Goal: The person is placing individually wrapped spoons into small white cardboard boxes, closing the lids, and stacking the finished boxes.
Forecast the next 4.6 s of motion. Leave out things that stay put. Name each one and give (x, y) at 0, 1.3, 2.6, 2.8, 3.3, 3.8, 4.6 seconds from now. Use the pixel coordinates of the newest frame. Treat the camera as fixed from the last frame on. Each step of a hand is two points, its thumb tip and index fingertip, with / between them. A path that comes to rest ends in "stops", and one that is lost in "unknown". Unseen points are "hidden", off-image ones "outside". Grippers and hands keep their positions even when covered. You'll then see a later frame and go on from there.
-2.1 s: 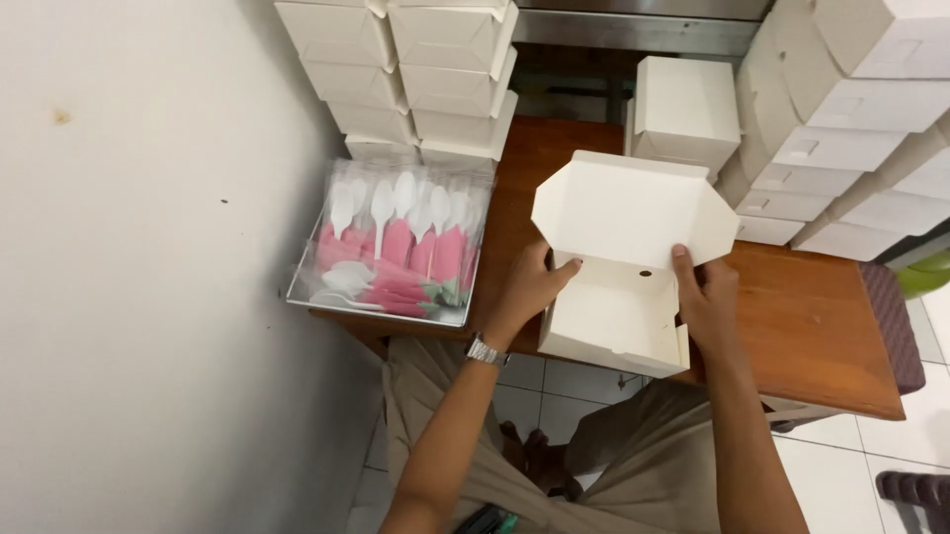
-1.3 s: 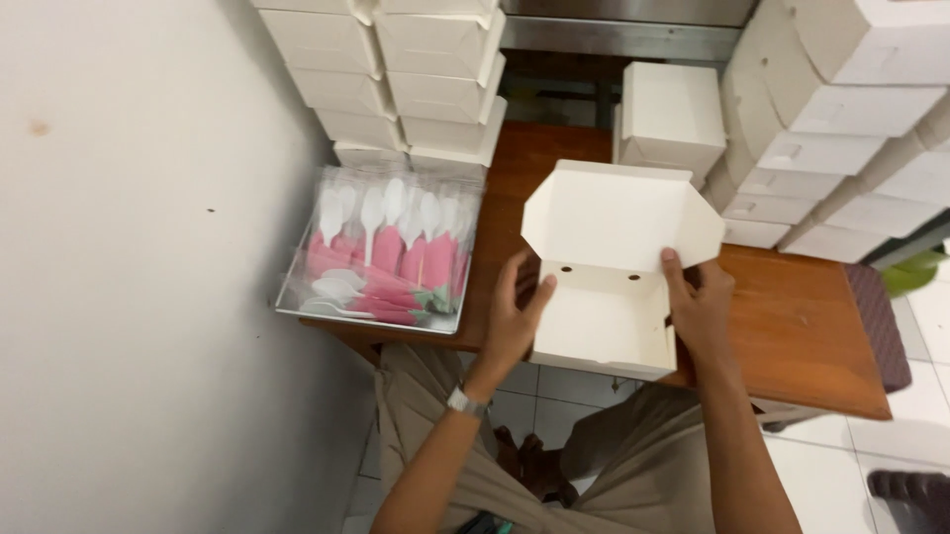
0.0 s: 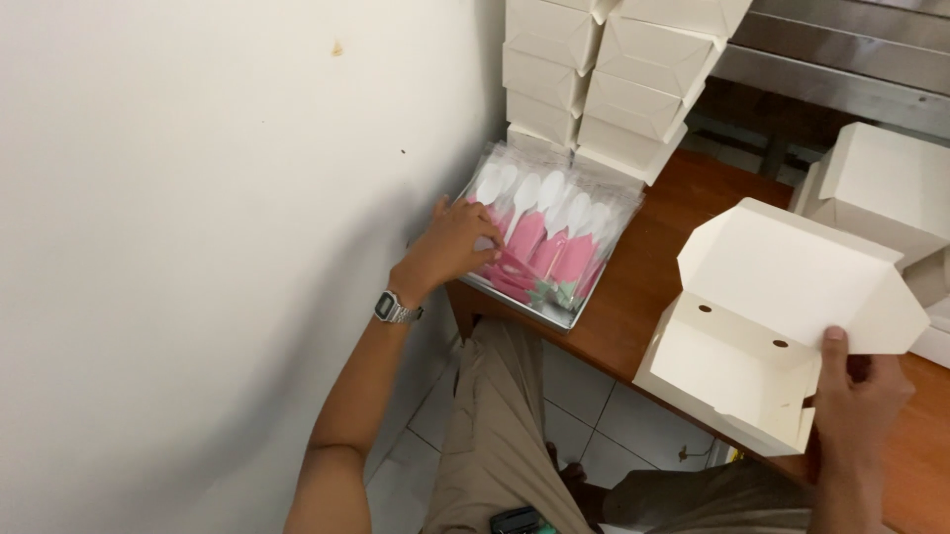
white cardboard box: (757, 334) (748, 333) (744, 330) (741, 325) (741, 299) (740, 298) (730, 327)
wrapped spoon with pink napkin: (502, 268) (774, 356) (834, 353) stops
left hand: (498, 256)/(498, 250) (748, 373)/(769, 351) (785, 335)/(757, 332) (679, 290)/(670, 296) (658, 290)/(661, 295) (654, 268)/(658, 248) (679, 270)/(691, 256)
right hand: (837, 330)/(845, 326) (835, 329)/(828, 340) (832, 339)/(824, 353) (829, 338)/(818, 345) (847, 340)/(814, 312) (845, 336)/(834, 296) (838, 335)/(844, 292)

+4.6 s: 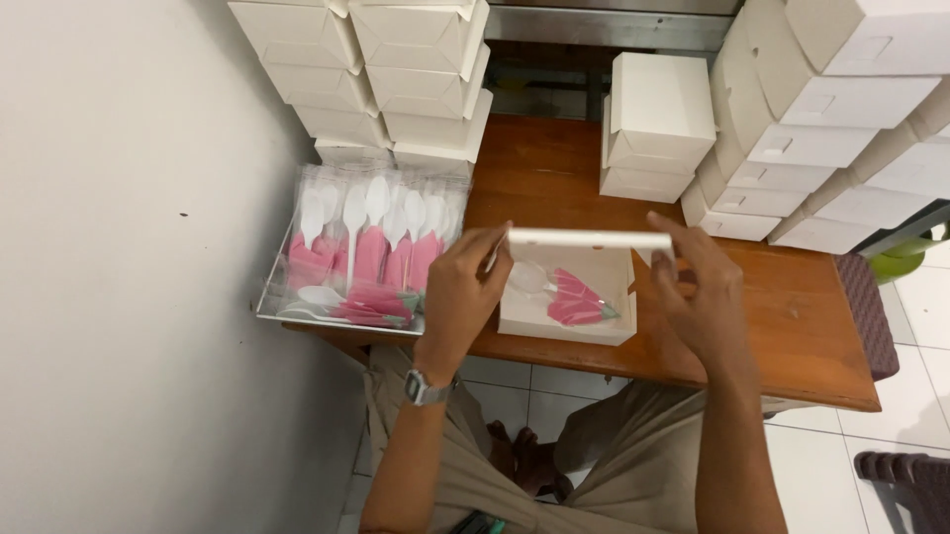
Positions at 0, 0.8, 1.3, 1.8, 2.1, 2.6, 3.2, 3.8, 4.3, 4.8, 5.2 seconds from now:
white cardboard box: (573, 282) (568, 290) (564, 294) (581, 263) (580, 257) (584, 256) (584, 255) (596, 268) (607, 275) (591, 263) (601, 272)
left hand: (510, 246)/(517, 228) (506, 307)/(502, 263) (489, 319)/(509, 262) (555, 313)/(527, 242) (537, 291)/(527, 239) (536, 291)/(523, 240) (541, 292)/(535, 250) (549, 305)/(506, 253) (578, 326)/(552, 260) (575, 308)/(511, 243) (575, 318)/(539, 248)
right hand: (658, 256)/(649, 216) (635, 322)/(625, 270) (633, 335)/(623, 278) (620, 323)/(644, 242) (622, 304)/(634, 246) (648, 287)/(642, 250) (626, 293)/(631, 256) (650, 286)/(638, 265) (666, 291)/(658, 242) (609, 325)/(642, 265) (654, 304)/(682, 255)

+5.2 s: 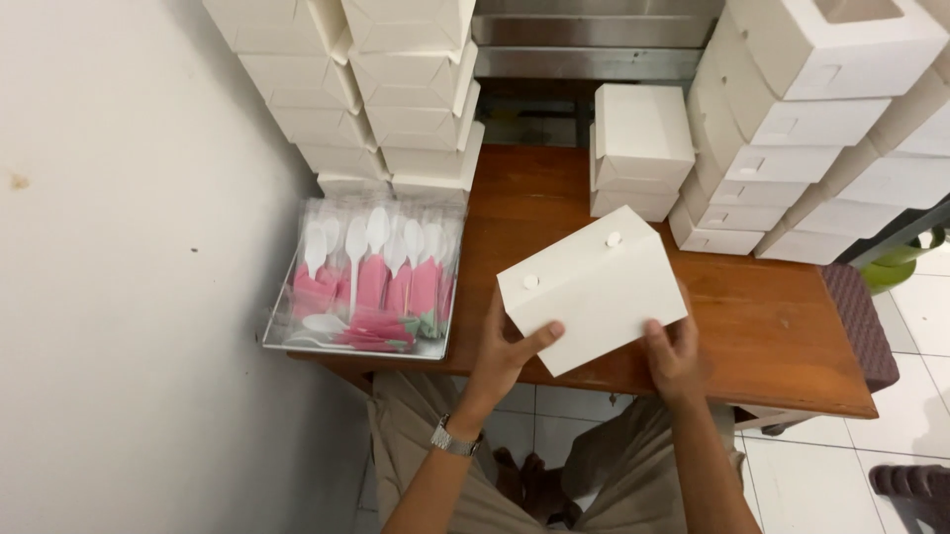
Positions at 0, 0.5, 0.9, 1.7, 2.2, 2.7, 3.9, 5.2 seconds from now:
white cardboard box: (592, 289) (588, 269) (586, 166) (650, 99) stops
left hand: (569, 333)/(532, 269) (580, 324)/(533, 265) (549, 160)/(524, 156) (611, 76)/(601, 78) (590, 74)/(590, 72) (582, 87)/(582, 90) (588, 161)/(586, 162) (589, 133)/(594, 129)
right hand: (646, 319)/(669, 271) (616, 353)/(639, 289) (656, 290)/(661, 262) (625, 299)/(614, 293) (623, 298)/(610, 299) stops

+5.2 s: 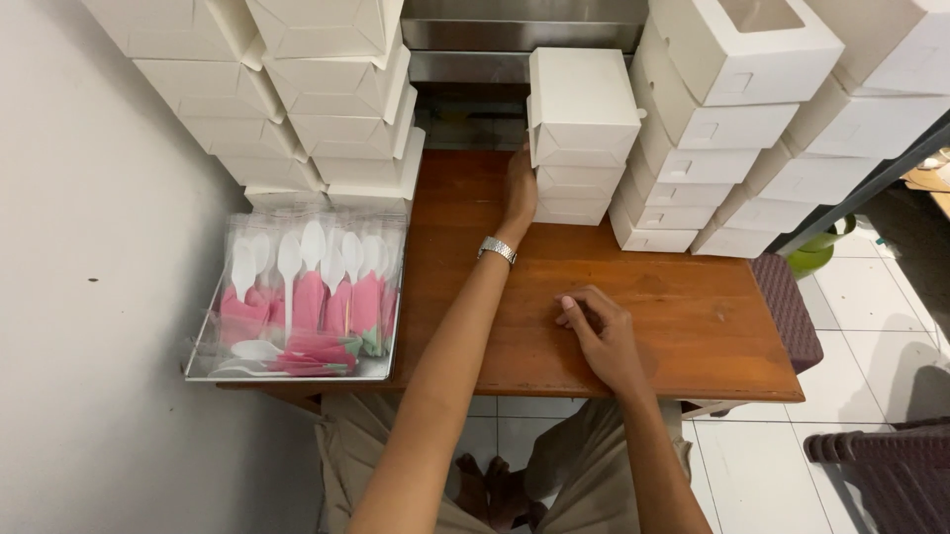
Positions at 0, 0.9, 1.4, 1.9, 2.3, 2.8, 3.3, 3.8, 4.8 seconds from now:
white cardboard box: hidden hidden hidden outside outside (552, 318) (527, 311) (522, 324) (533, 276)
left hand: (529, 138)/(535, 133) (523, 109)/(533, 89) (505, 131)/(516, 110) outside outside (514, 362)/(523, 304) (471, 324)/(442, 261) (468, 332)/(444, 268) (455, 314)/(442, 264)
right hand: (568, 300)/(554, 302) (568, 299)/(556, 305) (570, 300)/(561, 308) (573, 301)/(565, 304) (568, 307)/(562, 310) (661, 320)/(618, 258) (561, 363)/(557, 289) (581, 331)/(559, 301) (357, 353)/(359, 334)

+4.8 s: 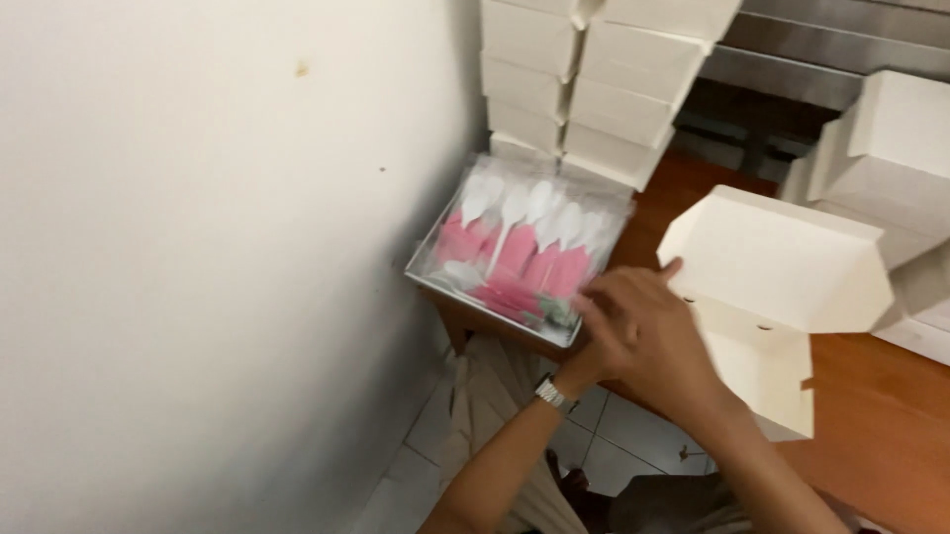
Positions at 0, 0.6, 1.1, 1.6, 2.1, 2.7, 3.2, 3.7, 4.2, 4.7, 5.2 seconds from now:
white cardboard box: (750, 311) (750, 318) (749, 313) (748, 315) (753, 311) (753, 309) (755, 312) (752, 341) (746, 349) (734, 319) (726, 314)
wrapped spoon with pink napkin: (497, 291) (502, 292) (557, 237) (749, 352) (743, 360) (738, 360) (808, 346) stops
left hand: (671, 312)/(663, 262) (689, 371)/(679, 270) (695, 371)/(680, 269) (703, 387)/(674, 261) (705, 382)/(678, 257) (706, 386)/(683, 260) (701, 366)/(661, 258) (700, 358)/(678, 267) (669, 304)/(676, 292) (671, 300)/(667, 270) (652, 287)/(661, 273)
right hand: (575, 307)/(580, 292) (507, 286)/(504, 266) (563, 207)/(560, 200) (751, 335)/(741, 317) (737, 358)/(713, 317) (721, 348)/(716, 325) outside/(912, 368) (878, 374)/(939, 315) (825, 366)/(835, 338) (819, 347)/(819, 316) (802, 348)/(811, 317)

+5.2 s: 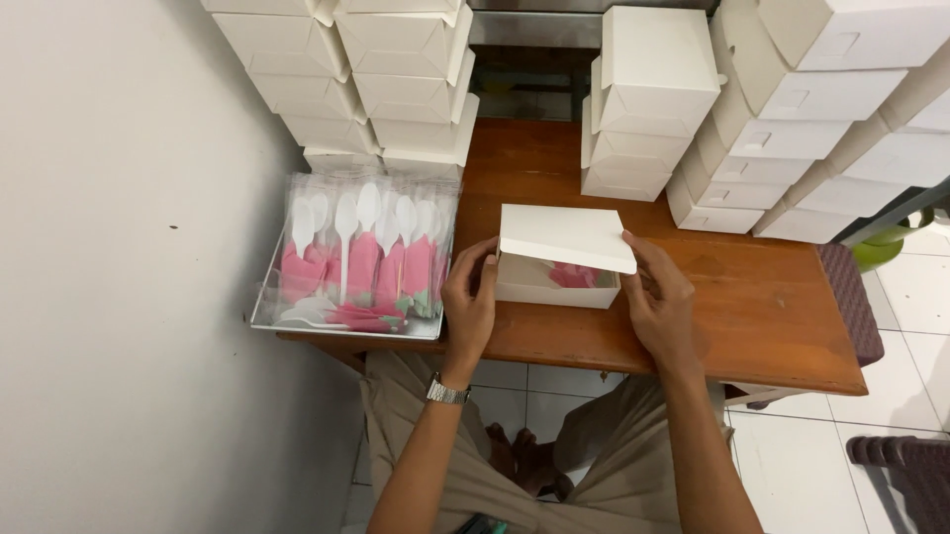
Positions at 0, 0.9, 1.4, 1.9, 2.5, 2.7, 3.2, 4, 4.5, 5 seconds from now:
white cardboard box: (561, 255) (565, 250) (569, 247) (573, 245) (570, 243) (573, 244) (589, 254) (601, 253) (591, 247) (583, 247)
left hand: (491, 254)/(498, 237) (500, 265)/(508, 226) (526, 278)/(520, 232) (540, 286)/(519, 239) (530, 277)/(517, 230) (532, 280)/(517, 232) (541, 291)/(537, 239) (548, 272)/(558, 234) (549, 287)/(553, 238) (526, 273)/(547, 236)
right hand: (627, 262)/(625, 234) (624, 292)/(609, 246) (612, 286)/(610, 248) (607, 280)/(611, 239) (603, 279)/(608, 240) (607, 280)/(612, 243) (621, 273)/(636, 242) (641, 264)/(645, 241) (606, 280)/(621, 237) (618, 284)/(629, 260)

